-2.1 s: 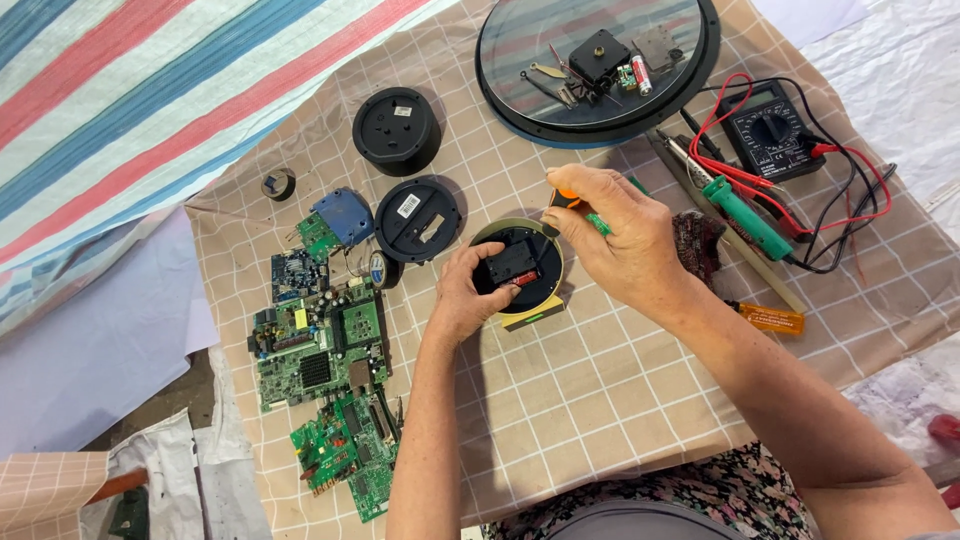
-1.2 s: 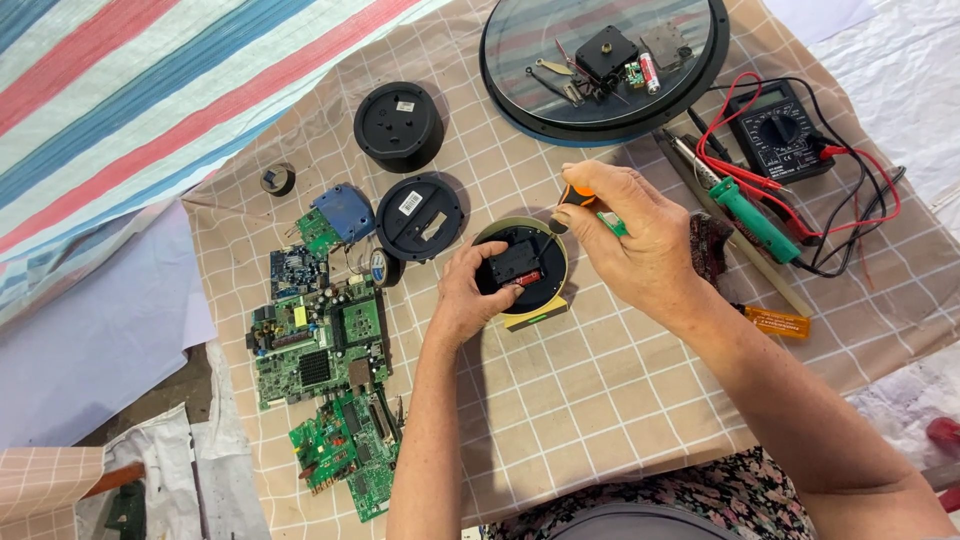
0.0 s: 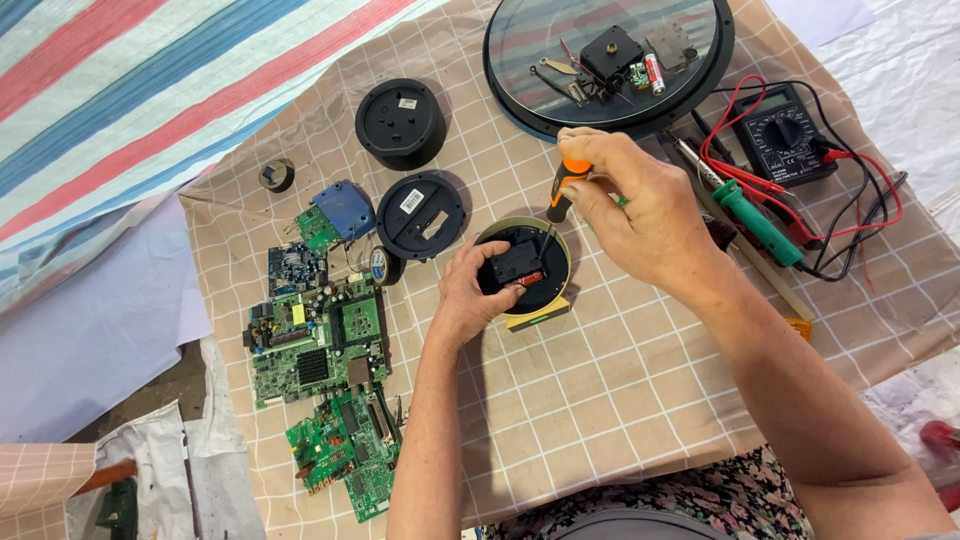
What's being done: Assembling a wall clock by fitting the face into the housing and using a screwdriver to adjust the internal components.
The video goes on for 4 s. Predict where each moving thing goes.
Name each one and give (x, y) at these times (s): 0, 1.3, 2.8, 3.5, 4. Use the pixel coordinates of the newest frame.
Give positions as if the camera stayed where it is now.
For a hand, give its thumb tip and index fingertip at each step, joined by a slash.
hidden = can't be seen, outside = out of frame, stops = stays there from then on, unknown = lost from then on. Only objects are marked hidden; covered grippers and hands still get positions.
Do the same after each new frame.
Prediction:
orange and black screwdriver: (559, 206) (566, 195) (581, 213) stops
right hand: (571, 181)/(562, 150) (589, 167)/(570, 140) (581, 197)/(601, 169) (540, 187)/(564, 176) (558, 207)/(596, 184)

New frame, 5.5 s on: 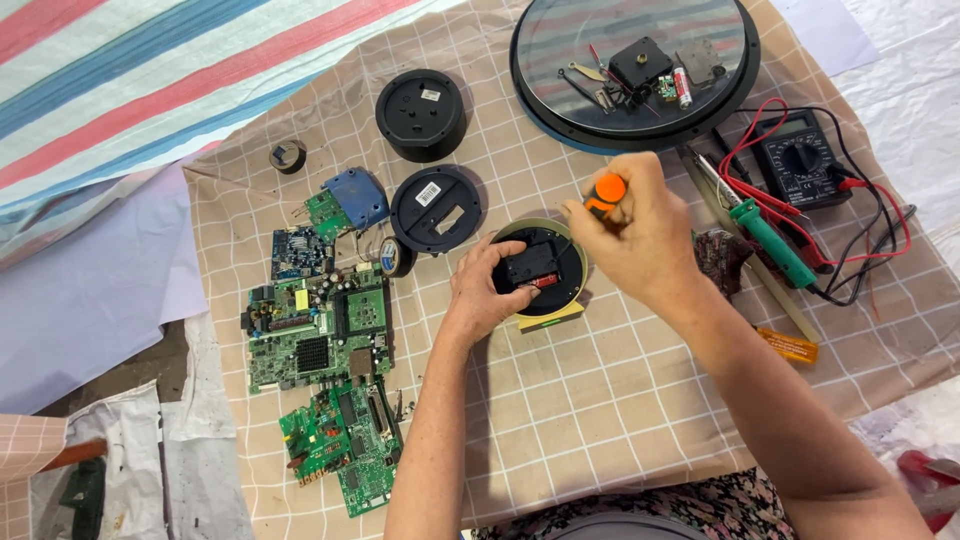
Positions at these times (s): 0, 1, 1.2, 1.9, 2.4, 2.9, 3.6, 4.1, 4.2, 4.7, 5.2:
orange and black screwdriver: (591, 214) (580, 219) (603, 214) (606, 214) (597, 213) (587, 208) (521, 231) (507, 227) (501, 232) (513, 231) (532, 228)
right hand: (571, 203)/(599, 177) (584, 214)/(575, 173) (583, 189)/(616, 176) (592, 203)/(614, 177) (571, 206)/(615, 177) (585, 218)/(616, 159) (522, 239)/(514, 189) (488, 235)/(478, 199) (502, 234)/(472, 193) (502, 242)/(480, 203) (512, 244)/(502, 194)

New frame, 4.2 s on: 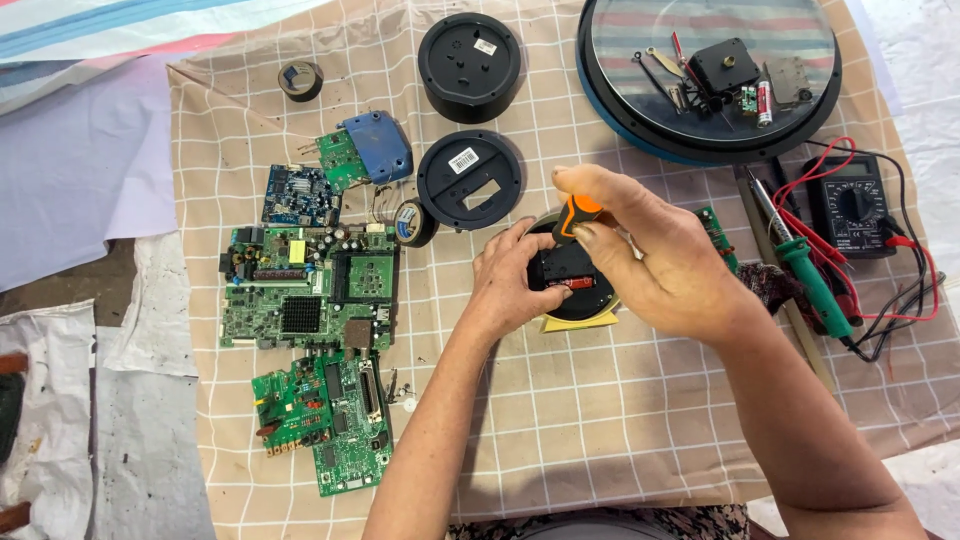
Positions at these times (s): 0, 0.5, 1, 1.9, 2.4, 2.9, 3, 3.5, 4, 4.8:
orange and black screwdriver: (569, 224) (585, 225) (614, 226) (674, 215) (629, 203) (631, 196) (630, 195) (640, 181) stops
left hand: (563, 295)/(557, 245) (563, 295)/(559, 243) (562, 294)/(561, 242) (572, 293)/(565, 236) (566, 282)/(559, 226) (567, 274)/(555, 220) (567, 279)/(557, 223) (555, 273)/(540, 234) (545, 267)/(522, 225) (516, 258)/(507, 233)
right hand: (587, 230)/(566, 176) (583, 239)/(573, 189) (593, 243)/(603, 184) (687, 235)/(693, 215) (620, 232)/(627, 207) (627, 235)/(633, 212) (630, 248)/(632, 228) (660, 268)/(659, 256) (672, 259)/(683, 236) (653, 297)/(660, 284)

